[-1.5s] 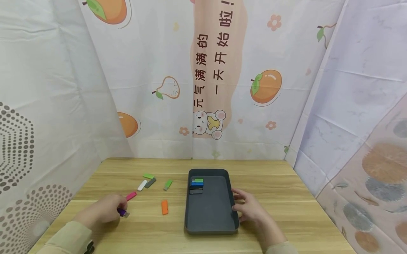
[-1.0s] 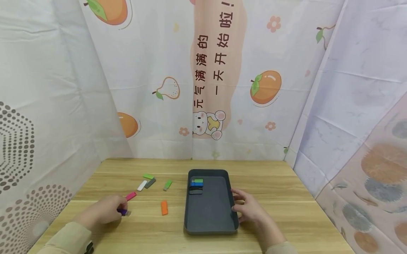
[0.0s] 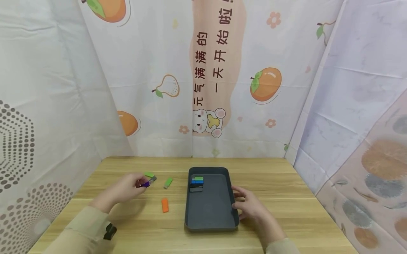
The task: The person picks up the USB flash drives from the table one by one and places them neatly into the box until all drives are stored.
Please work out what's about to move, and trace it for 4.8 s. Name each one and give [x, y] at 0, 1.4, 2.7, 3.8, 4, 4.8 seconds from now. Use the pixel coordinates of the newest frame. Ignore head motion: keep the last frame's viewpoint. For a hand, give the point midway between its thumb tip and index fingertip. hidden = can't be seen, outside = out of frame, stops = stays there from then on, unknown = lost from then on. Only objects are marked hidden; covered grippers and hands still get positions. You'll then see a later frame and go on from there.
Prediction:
purple USB flash drive: [146, 184] [186, 178] [197, 191] stops
left hand: [143, 189] [183, 184] [194, 195] stops

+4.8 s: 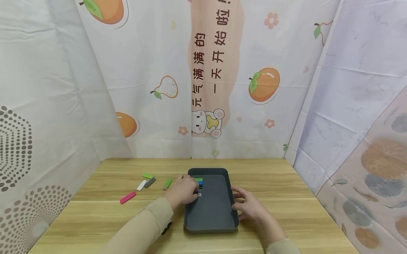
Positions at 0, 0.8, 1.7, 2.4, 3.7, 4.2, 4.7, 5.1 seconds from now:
left hand: [195, 197] [187, 179] [164, 170] [144, 176] [129, 201] [124, 202] stops

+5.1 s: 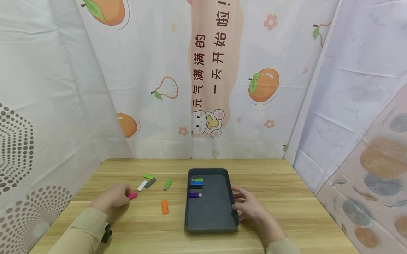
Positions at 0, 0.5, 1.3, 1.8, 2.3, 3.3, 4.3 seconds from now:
pink USB flash drive: [132, 196] [134, 191] [146, 181] [156, 179] [168, 181] [191, 186] [197, 191]
left hand: [124, 201] [126, 197] [141, 187] [152, 184] [164, 186] [187, 191] [194, 195]

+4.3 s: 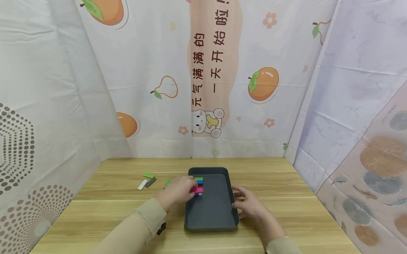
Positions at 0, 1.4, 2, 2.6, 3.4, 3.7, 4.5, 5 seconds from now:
pink USB flash drive: [197, 190] [198, 196] stops
left hand: [194, 194] [192, 198] [193, 199] [193, 200] [192, 187] [187, 181] [169, 170] [159, 162]

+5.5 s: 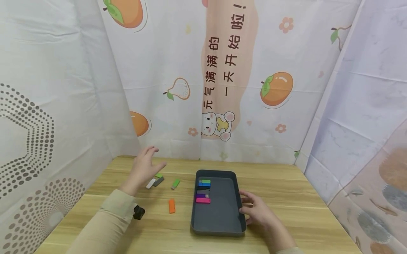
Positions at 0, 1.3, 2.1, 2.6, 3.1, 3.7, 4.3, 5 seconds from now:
white USB flash drive: [151, 183] hidden [153, 181] [153, 181] [153, 181] [152, 181] [153, 176] [170, 171]
left hand: [158, 158] [153, 176] [149, 184] [148, 188] [146, 189] [146, 189] [150, 183] [166, 176]

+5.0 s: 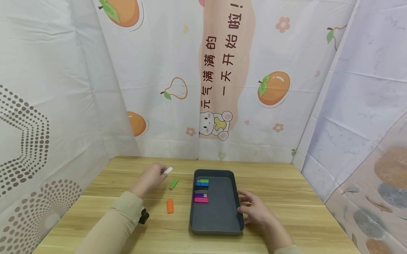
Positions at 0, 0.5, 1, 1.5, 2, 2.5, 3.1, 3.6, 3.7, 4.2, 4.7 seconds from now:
white USB flash drive: [168, 171] [178, 171] [187, 174] [195, 181] [199, 188] [204, 195] [205, 201] [204, 204] stops
left hand: [164, 176] [175, 176] [184, 179] [191, 186] [195, 193] [200, 200] [201, 204] stops

